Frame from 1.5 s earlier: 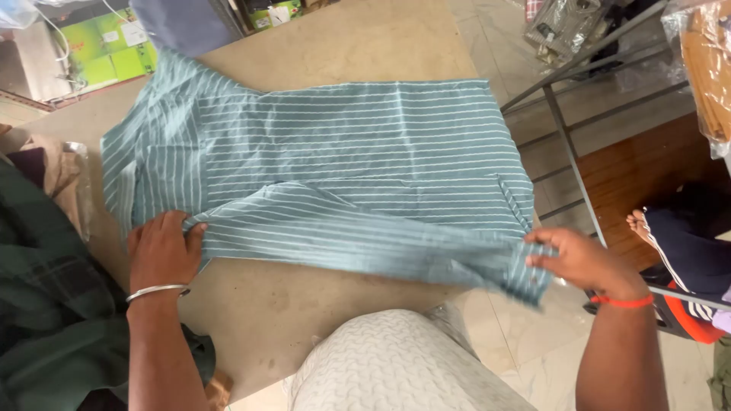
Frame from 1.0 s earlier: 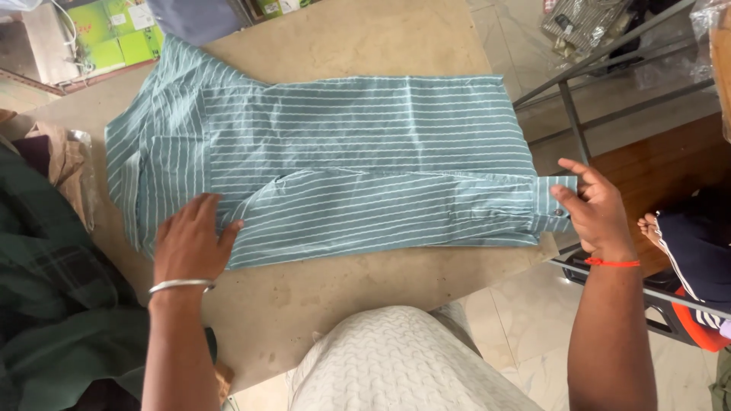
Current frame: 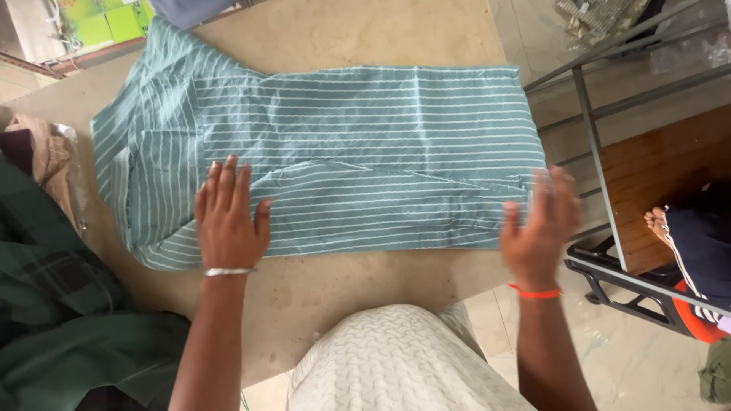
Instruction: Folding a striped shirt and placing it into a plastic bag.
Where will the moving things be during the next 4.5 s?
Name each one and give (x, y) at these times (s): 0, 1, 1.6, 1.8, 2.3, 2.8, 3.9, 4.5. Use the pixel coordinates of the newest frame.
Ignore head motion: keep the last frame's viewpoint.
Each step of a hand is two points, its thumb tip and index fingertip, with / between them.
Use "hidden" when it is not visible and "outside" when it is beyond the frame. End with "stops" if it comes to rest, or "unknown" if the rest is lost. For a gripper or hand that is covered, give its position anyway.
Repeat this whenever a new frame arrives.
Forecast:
teal striped shirt: (320, 162) (326, 169) (337, 182) (336, 181) (332, 183) (330, 182) (320, 184) (323, 174)
left hand: (263, 196)/(241, 166) (267, 201)/(230, 169) (172, 218)/(137, 209) (151, 213)/(134, 209) (155, 230)/(135, 205) (108, 208)/(92, 188) (1, 66)/outside (93, 60)/outside
right hand: (515, 195)/(544, 169) (492, 204)/(512, 173) (501, 219)/(522, 190) stops

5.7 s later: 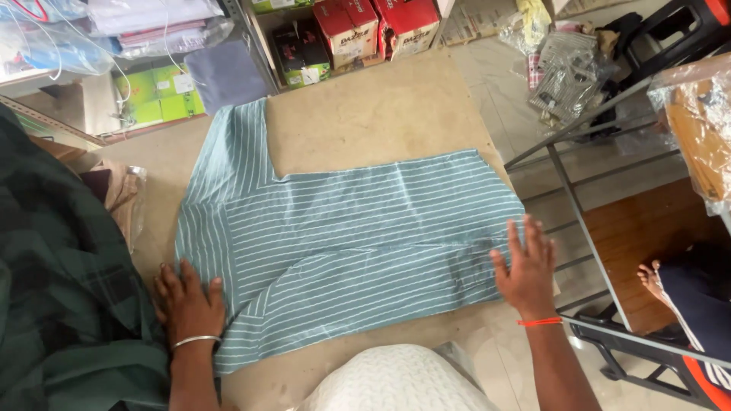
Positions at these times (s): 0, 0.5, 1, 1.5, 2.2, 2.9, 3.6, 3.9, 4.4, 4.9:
teal striped shirt: (343, 249) (340, 247) (344, 244) (343, 244) (339, 238) (349, 229) (340, 233) (345, 251) (348, 261) (350, 263)
left hand: (217, 279)/(182, 260) (294, 276)/(263, 252) (296, 275)/(264, 251) (296, 275)/(264, 251) (253, 243)/(201, 215) (227, 192)/(202, 185) (205, 218)/(195, 210) (211, 272)/(211, 259) (236, 299)/(230, 283) (223, 301)/(222, 289)
right hand: (487, 253)/(502, 221) (481, 240)/(497, 213) (482, 239)/(498, 211) (479, 236)/(497, 210) (486, 218)/(505, 189) (468, 150)/(475, 134) (510, 185)/(492, 173) (519, 218)/(497, 210) (526, 224)/(503, 218) (532, 227)/(510, 217)

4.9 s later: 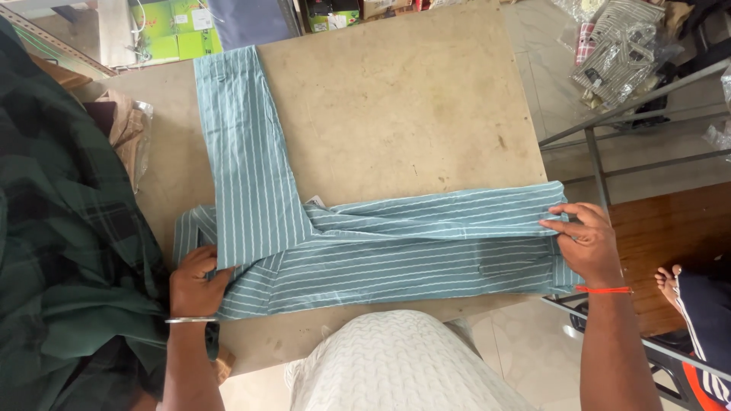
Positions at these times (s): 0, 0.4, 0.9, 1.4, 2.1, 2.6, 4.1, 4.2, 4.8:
teal striped shirt: (363, 245) (368, 249) (369, 247) (368, 249) (371, 244) (372, 218) (374, 216) (378, 216) (369, 226)
left hand: (230, 266)/(230, 254) (232, 278)/(234, 269) (232, 271)/(228, 262) (229, 271)/(225, 262) (351, 240)/(347, 208) (351, 226)/(346, 196) (304, 166)/(316, 121) (361, 212)/(384, 179) (283, 220)/(285, 217)
right hand: (564, 235)/(542, 221) (567, 240)/(547, 225) (574, 248)/(553, 234) (560, 269)/(543, 257) (444, 229)/(463, 197) (436, 192)/(451, 158) (469, 184)/(493, 157) (470, 185)/(494, 157) (420, 135)/(435, 99)

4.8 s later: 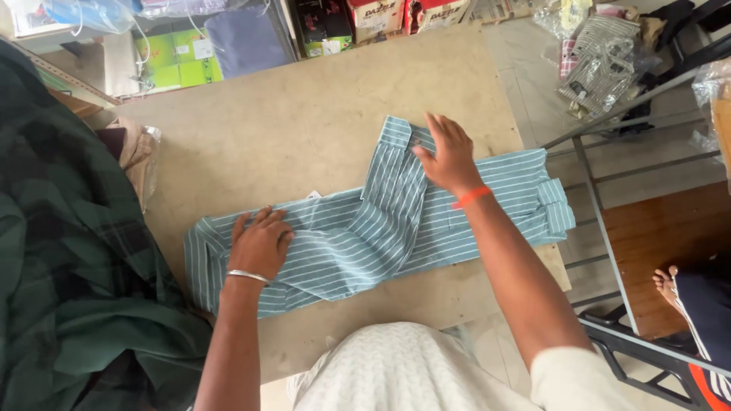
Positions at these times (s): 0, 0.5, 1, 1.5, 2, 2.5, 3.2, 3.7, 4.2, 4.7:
teal striped shirt: (371, 236) (367, 229) (375, 227) (388, 220) (383, 232) (376, 230) (384, 223) (388, 220) (384, 227) (388, 230)
left hand: (289, 235)/(289, 232) (275, 226)/(276, 224) (265, 225)/(263, 221) (293, 208)/(293, 204) (326, 200)/(320, 181) (309, 224)/(288, 199) (314, 246)/(317, 243) (296, 246)/(301, 239) (253, 209)/(242, 189) (232, 215)/(234, 214)
right hand: (415, 148)/(426, 114) (421, 130)/(420, 128) (423, 132)/(431, 129) (577, 146)/(609, 112) (569, 192)/(586, 172) (550, 178)/(582, 163) (571, 172)/(583, 167) (593, 164)/(607, 163) (596, 195)/(607, 185) (604, 187)/(611, 181)

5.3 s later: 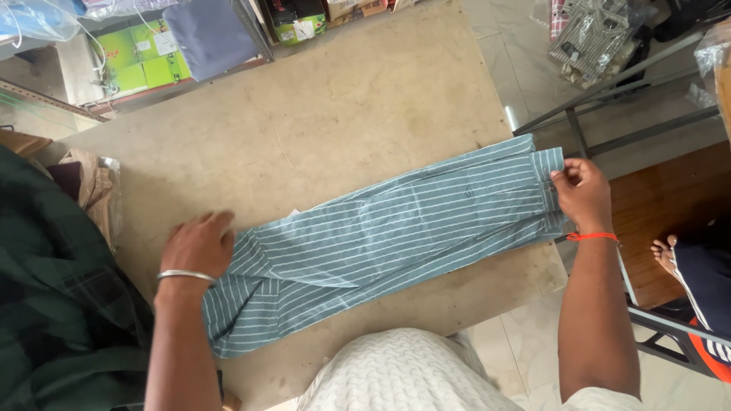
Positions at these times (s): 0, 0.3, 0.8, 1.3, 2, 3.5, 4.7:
teal striped shirt: (371, 240) (360, 242) (354, 246) (349, 251) (375, 257) (369, 258) (323, 256)
left hand: (234, 239)/(236, 234) (342, 228)/(336, 200) (466, 172)/(469, 144) (493, 180)/(498, 153) (320, 268)/(288, 237) (360, 220)/(323, 185) (386, 305)/(377, 280)
right hand: (552, 172)/(561, 164) (534, 162)/(556, 144) (556, 161)/(563, 157) (528, 160)/(522, 159) (567, 236)/(570, 246) (539, 302)/(579, 255) (441, 250)/(444, 194)

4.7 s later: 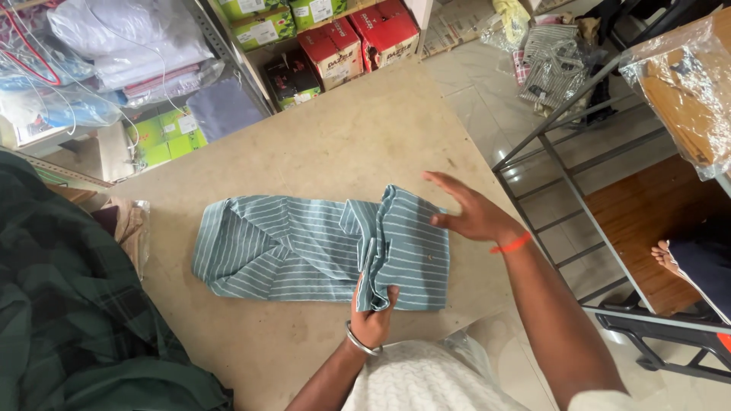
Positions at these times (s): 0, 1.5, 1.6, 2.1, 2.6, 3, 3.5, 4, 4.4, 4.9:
teal striped shirt: (331, 251) (315, 257) (317, 257) (324, 254) (318, 246) (324, 248) (331, 221) (345, 221) (340, 210) (334, 201)
left hand: (393, 289)/(382, 267) (320, 295)/(310, 280) (327, 297)/(320, 282) (333, 289)/(317, 279) (354, 225)/(321, 207) (352, 226)/(325, 205) (365, 208)/(351, 178) (359, 229)/(357, 200) (342, 218)/(320, 200) (340, 216)/(324, 194)
right hand: (429, 221)/(423, 176) (390, 281)/(379, 242) (398, 283)/(387, 244) (419, 287)/(410, 244) (393, 261)/(393, 228) (394, 263)/(394, 231) (394, 269)/(402, 234) (374, 231)/(376, 198) (350, 217)/(345, 189) (348, 213)/(343, 186)

